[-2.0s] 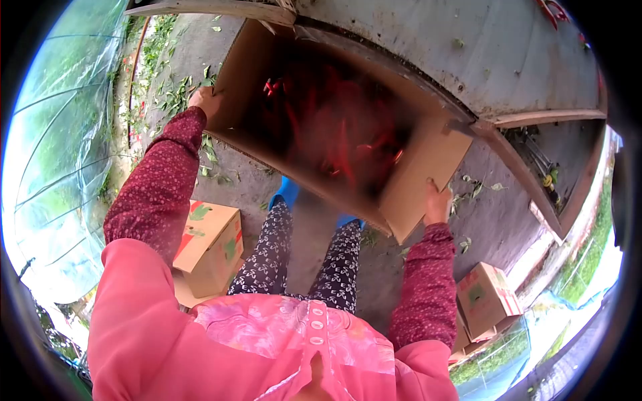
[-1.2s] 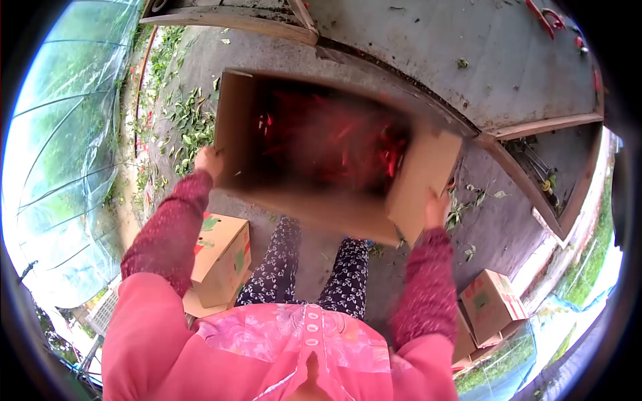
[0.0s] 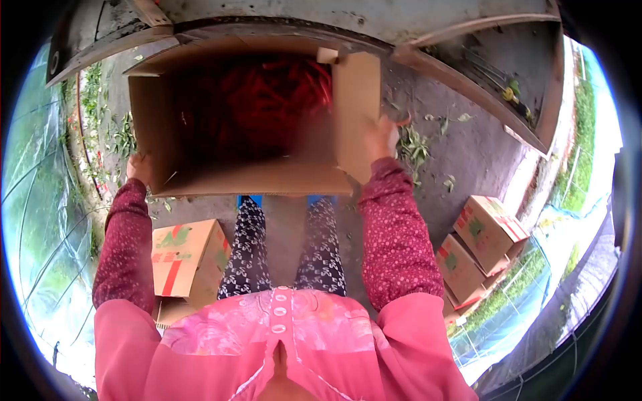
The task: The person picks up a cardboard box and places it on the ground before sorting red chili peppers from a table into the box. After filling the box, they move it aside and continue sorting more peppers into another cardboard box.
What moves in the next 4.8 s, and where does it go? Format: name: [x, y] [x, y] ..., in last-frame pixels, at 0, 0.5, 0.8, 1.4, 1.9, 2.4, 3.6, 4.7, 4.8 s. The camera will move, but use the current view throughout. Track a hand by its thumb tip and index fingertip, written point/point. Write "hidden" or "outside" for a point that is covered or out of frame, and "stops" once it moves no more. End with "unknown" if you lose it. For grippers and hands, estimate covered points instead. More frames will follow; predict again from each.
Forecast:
cardboard box of red chilies: [256, 118] [249, 141] [242, 140] [242, 121] [249, 121] [249, 113] [241, 114] [237, 113] [235, 115]
left hand: [148, 163]/[147, 160] [154, 176]/[153, 175] [154, 174]/[155, 175] [152, 161]/[150, 158] [156, 146]/[154, 150] [151, 145]/[147, 135] [306, 132]/[307, 116] [246, 160]/[257, 146] [251, 141]/[255, 131]
right hand: [361, 129]/[369, 133] [357, 136]/[366, 138] [353, 143]/[362, 144] [360, 124]/[368, 123] [362, 118]/[367, 121] [365, 114]/[372, 111] [360, 120]/[363, 116] [349, 124]/[355, 123] [347, 124]/[354, 123]

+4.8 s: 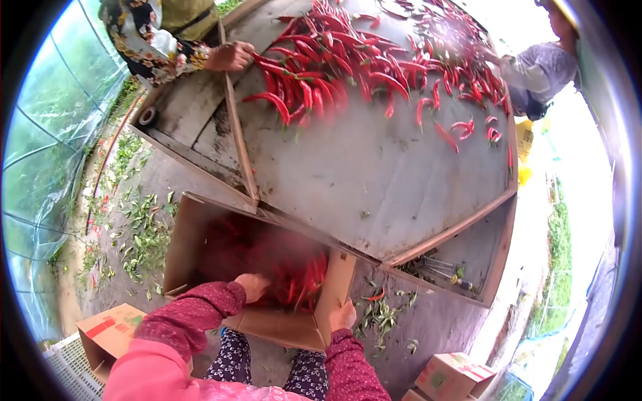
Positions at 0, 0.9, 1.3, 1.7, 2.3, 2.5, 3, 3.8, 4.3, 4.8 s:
cardboard box of red chilies: [261, 269] [303, 276] stops
large bunch of red chilies: [326, 75] [326, 74] [324, 62] [332, 61] [349, 126] [369, 156] [418, 187] [302, 276] [290, 293] [235, 278]
left hand: [266, 292]/[270, 286] [295, 75]/[265, 78] [319, 70]/[303, 68] [345, 65]/[337, 62] [354, 136]/[347, 122] [378, 162]/[370, 144] [430, 200]/[420, 171] [306, 315]/[301, 296] [284, 296]/[277, 291] [243, 277]/[236, 271]
right hand: [337, 298]/[342, 298] [391, 77]/[405, 76] [364, 67]/[382, 63] [358, 73]/[366, 65] [377, 142]/[381, 123] [398, 168]/[403, 149] [440, 212]/[451, 190] [323, 315]/[328, 283] [314, 286]/[313, 265] [309, 304]/[305, 291]

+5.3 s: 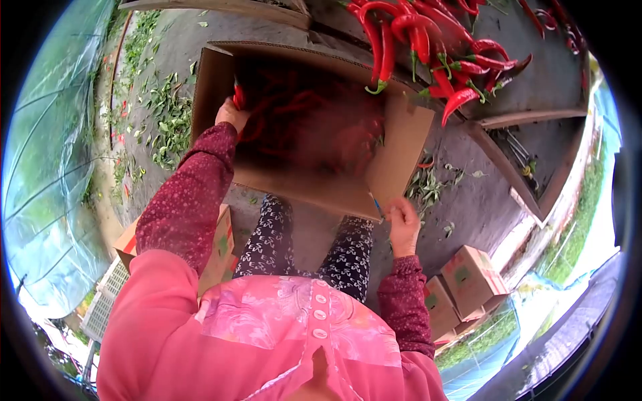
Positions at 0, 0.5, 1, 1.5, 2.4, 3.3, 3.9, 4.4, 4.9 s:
cardboard box of red chilies: [313, 125] [324, 134] [323, 136] [326, 132] [330, 126] [345, 143] [322, 131] [331, 140] [333, 138]
small handful of red chilies: [441, 65] [441, 65] [441, 65] [441, 65] [441, 65] [408, 45] [340, 108] hidden hidden
single long red chili: [386, 55] [386, 55] [386, 55] [386, 55] [386, 55] [386, 55] [386, 55] [340, 7] [317, 77]
left hand: [251, 111]/[237, 98] [203, 100]/[189, 91] [208, 115]/[204, 114] [207, 114]/[207, 113] [359, 161]/[365, 146] [450, 127]/[488, 109] [375, 174]/[398, 165] [328, 50]/[298, 41] [308, 123]/[301, 119]
right hand: [389, 212]/[391, 199] [403, 159]/[405, 157] [397, 167]/[402, 166] [401, 159]/[406, 161] stops

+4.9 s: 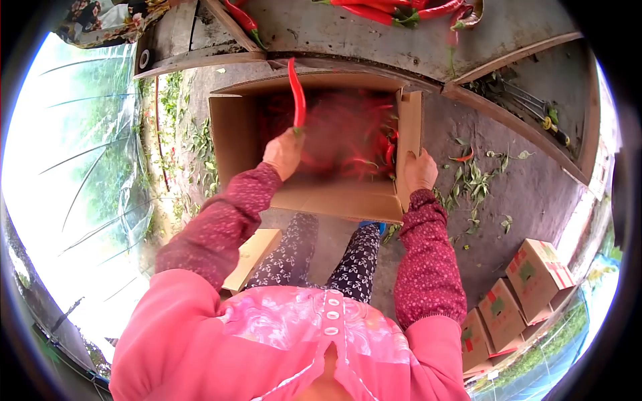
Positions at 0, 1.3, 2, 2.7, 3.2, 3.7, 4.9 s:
cardboard box of red chilies: [321, 145] [357, 192] [471, 353] [533, 340] [561, 316] [584, 275] [575, 245]
left hand: [303, 138]/[299, 136] [232, 173]/[229, 167] [471, 293]/[467, 292] [572, 310]/[575, 302] [590, 278]/[591, 272] [597, 257]/[599, 253] [582, 223]/[582, 221]
right hand: [410, 151]/[417, 151] [425, 220]/[423, 221] [447, 371]/[444, 369] [457, 375]/[451, 375] [505, 348]/[500, 348] [554, 286]/[552, 283] [561, 274]/[562, 271]

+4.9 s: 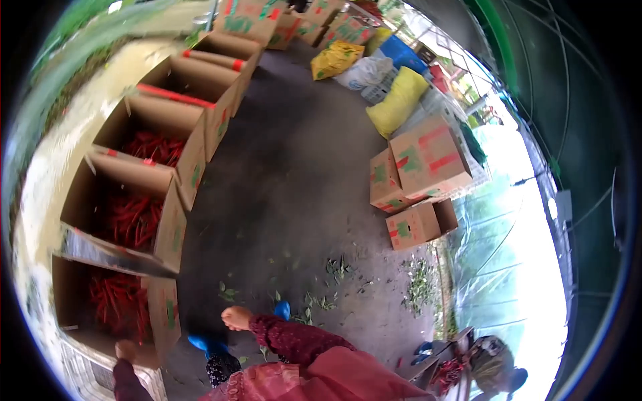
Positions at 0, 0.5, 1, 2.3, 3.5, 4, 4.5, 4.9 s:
empty cardboard box with red tape: [429, 158] [429, 158] [429, 158] [429, 158] [452, 134] [464, 142] [455, 153] [446, 160]
left hand: [140, 348]/[136, 348] [230, 306]/[233, 303] [251, 243]/[250, 249] [364, 171]/[361, 175] [390, 154]/[388, 156] [414, 132]/[412, 134] [430, 121]/[426, 121] [426, 120]/[426, 113]
right hand: [222, 319]/[227, 325] [357, 274]/[355, 274] [382, 280]/[382, 283] [473, 182]/[469, 188] [461, 178]/[459, 178] [474, 186]/[473, 187] [475, 191]/[475, 191] [471, 191]/[469, 190]

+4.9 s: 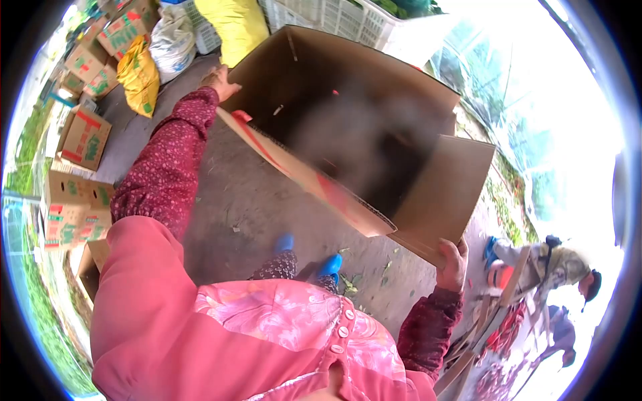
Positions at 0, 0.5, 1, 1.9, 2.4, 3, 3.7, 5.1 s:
empty cardboard box with red tape: [346, 140] [384, 189] [455, 300] [469, 313] [464, 318] [463, 312] [470, 311] [478, 308]
left hand: [237, 85]/[226, 68] [272, 125]/[254, 129] [434, 255]/[425, 251] [487, 256]/[485, 251] [492, 272]/[490, 266] [485, 268]/[484, 262] [487, 266]/[487, 262] [491, 258]/[488, 258]
right hand: [446, 243]/[443, 232] [460, 309]/[461, 295] [453, 376]/[456, 369] [430, 367]/[432, 366] [425, 361]/[423, 362] [425, 349]/[422, 351] [433, 346]/[432, 348] [453, 339]/[449, 338]

